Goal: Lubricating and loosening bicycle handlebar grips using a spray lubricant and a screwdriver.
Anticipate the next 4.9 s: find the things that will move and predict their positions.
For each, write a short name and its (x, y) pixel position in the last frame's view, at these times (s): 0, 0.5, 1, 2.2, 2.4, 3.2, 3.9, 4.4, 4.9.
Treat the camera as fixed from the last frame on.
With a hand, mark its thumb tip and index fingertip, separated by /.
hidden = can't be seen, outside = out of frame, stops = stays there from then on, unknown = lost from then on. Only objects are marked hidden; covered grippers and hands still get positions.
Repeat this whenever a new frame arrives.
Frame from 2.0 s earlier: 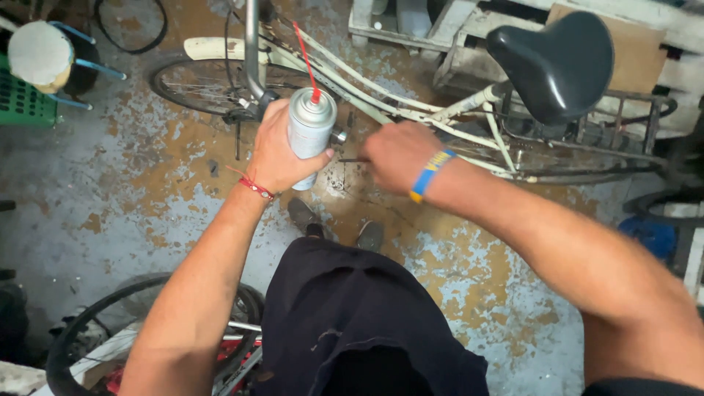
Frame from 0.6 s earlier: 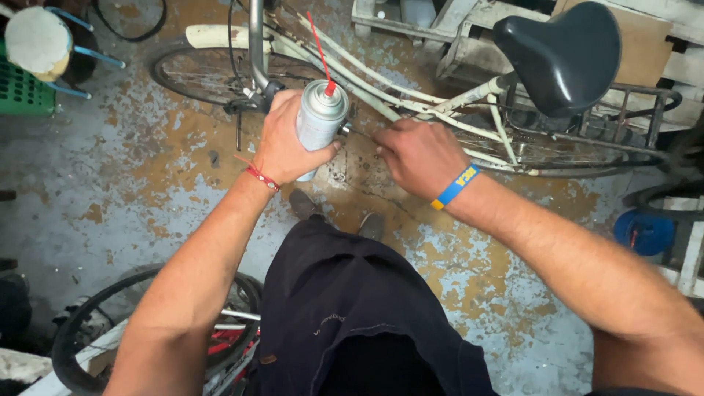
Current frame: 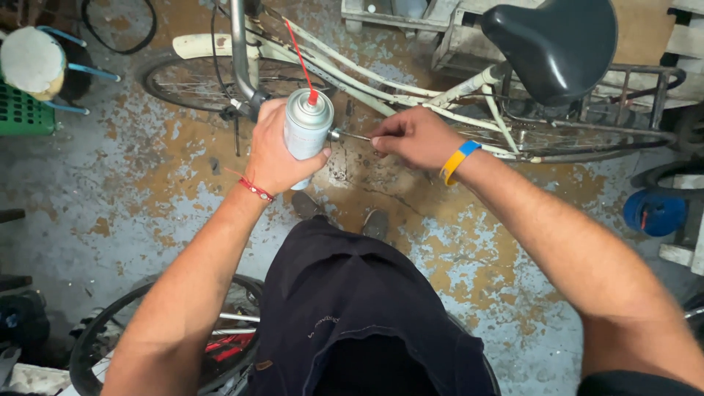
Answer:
white spray can with red straw: (306, 132) (306, 133) (299, 133) (298, 127) (296, 130) (301, 128) (303, 130) (297, 129) (363, 187)
screwdriver with dark yellow handle: (367, 139) (362, 138) (364, 142) (367, 148) (362, 147) (361, 140) (358, 144) (358, 153) (414, 172)
left hand: (331, 153)/(305, 115) (330, 152)/(304, 114) (328, 154)/(304, 112) (323, 152)/(300, 111) (324, 153)/(300, 111) (324, 153)/(302, 112) (324, 156)/(300, 115) (320, 155)/(299, 114) (381, 221)/(360, 159)
right hand: (373, 144)/(369, 140) (369, 148)/(365, 143) (371, 148)/(367, 143) (373, 156)/(368, 148) (371, 153)/(365, 148) (368, 149)/(369, 150) (365, 158)/(365, 152) (364, 162)/(357, 151) (425, 186)/(420, 161)

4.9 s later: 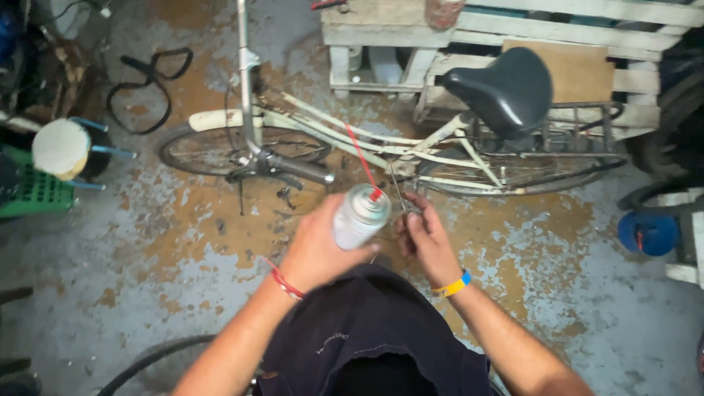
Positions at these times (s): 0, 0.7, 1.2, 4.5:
white spray can with red straw: (359, 218) (486, 276) (586, 365) outside
screwdriver with dark yellow handle: (403, 205) (515, 267) (618, 325) outside
left hand: (376, 246)/(354, 195) (455, 241)/(463, 217) (587, 322)/(588, 326) outside
right hand: (414, 215)/(407, 194) (465, 284)/(479, 247) (604, 383)/(596, 333) outside

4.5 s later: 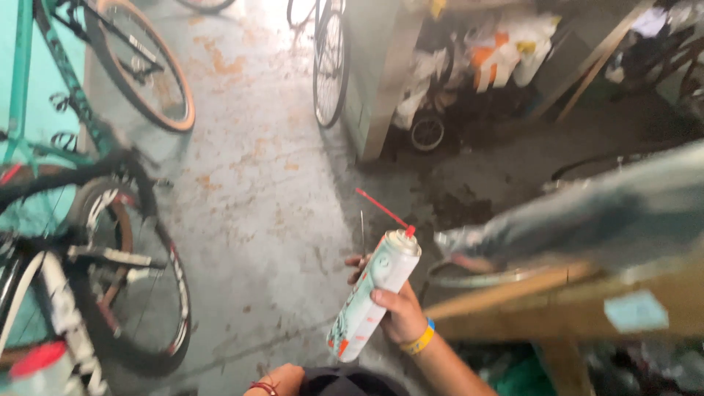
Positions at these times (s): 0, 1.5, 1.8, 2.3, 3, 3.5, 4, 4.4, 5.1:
white spray can with red straw: (374, 295) (409, 29) (409, 29) (398, 137) outside outside hidden hidden hidden
screwdriver with dark yellow handle: (363, 247) (421, 14) (421, 14) (426, 132) outside outside outside outside outside
screwdriver with light wooden handle: hidden (416, 15) (418, 0) (395, 131) outside outside outside hidden hidden
left hand: (304, 379)/(308, 378) (408, 6)/(413, 5) outside (394, 134)/(392, 139) outside outside outside outside outside
right hand: (376, 299)/(363, 267) (413, 19)/(418, 27) (412, 20)/(417, 28) (381, 121)/(407, 135) outside outside unknown

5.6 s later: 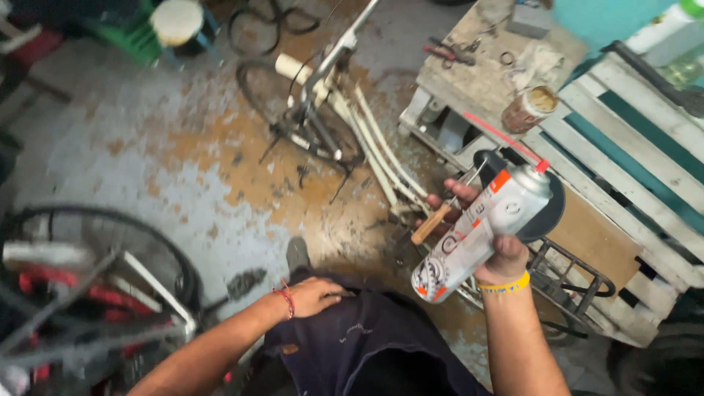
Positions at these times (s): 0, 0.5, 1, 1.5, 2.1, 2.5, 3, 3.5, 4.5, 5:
white spray can with red straw: (482, 233) (380, 183) (300, 130) (319, 116) (330, 122) (337, 125) (333, 125) (332, 123) (329, 120) (411, 227)
screwdriver with light wooden handle: (437, 218) (353, 160) (370, 176) (357, 173) (352, 174) (351, 173) (347, 179) (344, 174) (339, 169) (347, 175)
left hand: (342, 299)/(348, 295) (317, 219)/(332, 195) (317, 171)/(310, 133) (324, 152)/(319, 108) (330, 155)/(322, 124) (330, 158)/(323, 128) (329, 156)/(320, 130) (330, 155)/(320, 129) (327, 152)/(321, 124) (359, 233)/(361, 208)
right hand: (503, 248)/(456, 188) (375, 195)/(385, 143) (365, 185)/(369, 168) (355, 179)/(357, 178) (353, 183)/(356, 182) (354, 183)/(356, 185) (345, 181)/(344, 181) (339, 167)/(342, 166) (326, 164)/(344, 151) (419, 218)/(486, 184)

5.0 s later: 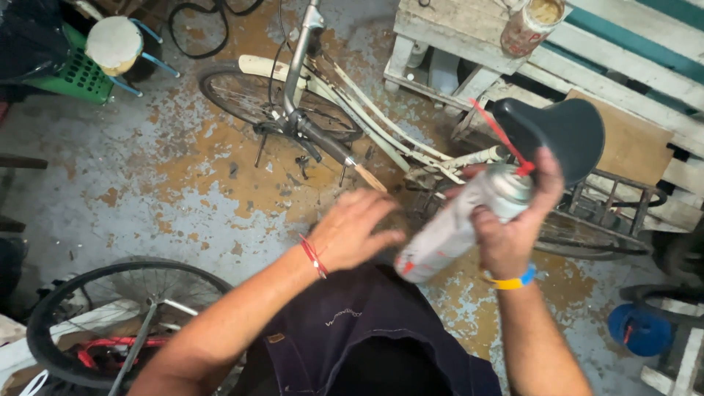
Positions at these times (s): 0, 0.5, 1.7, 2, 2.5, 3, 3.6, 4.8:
white spray can with red straw: (462, 223) (427, 224) (398, 196) (391, 189) (379, 183) (376, 179) (397, 191) (488, 63)
cream bicycle with black saddle: (427, 163) (427, 163) (427, 163) (427, 163) (427, 163) (427, 163) (427, 163) (411, 144)
left hand: (399, 235)/(391, 206) (382, 175)/(385, 189) (385, 202)/(382, 190) (382, 202)/(379, 190) (380, 201)/(377, 190) (379, 203)/(374, 193) (380, 204)/(377, 190) (352, 168)/(355, 153)
right hand: (468, 211)/(538, 153) (405, 219)/(429, 179) (386, 210)/(389, 178) (380, 206)/(382, 176) (371, 200)/(370, 175) (367, 199)/(365, 172) (388, 205)/(392, 183) (495, 67)/(572, 6)

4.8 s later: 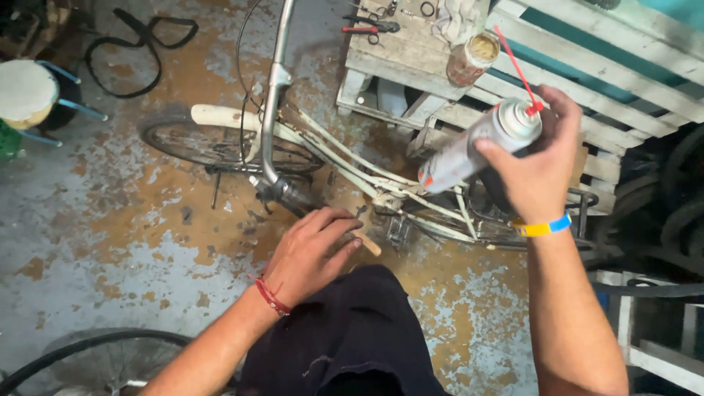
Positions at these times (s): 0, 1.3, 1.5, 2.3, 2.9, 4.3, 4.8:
white spray can with red straw: (481, 145) (419, 35) stops
screwdriver with light wooden handle: (366, 242) (366, 242) (358, 241) (358, 230) (482, 285) hidden hidden
cream bicycle with black saddle: (391, 189) (358, 132) (372, 155) (379, 188) (382, 186) (389, 121) (395, 160)
left hand: (358, 244)/(358, 227) (256, 182)/(264, 196) (283, 207)/(279, 224) (303, 188)/(279, 187) (298, 182)/(281, 179) (271, 219)/(263, 201) (297, 202)/(259, 195)
right hand: (480, 140)/(543, 93) (390, 147)/(382, 148) (362, 250)/(364, 254) (357, 234)/(369, 241) (477, 291)/(482, 304) (426, 84)/(430, 86) (467, 185)/(472, 143)

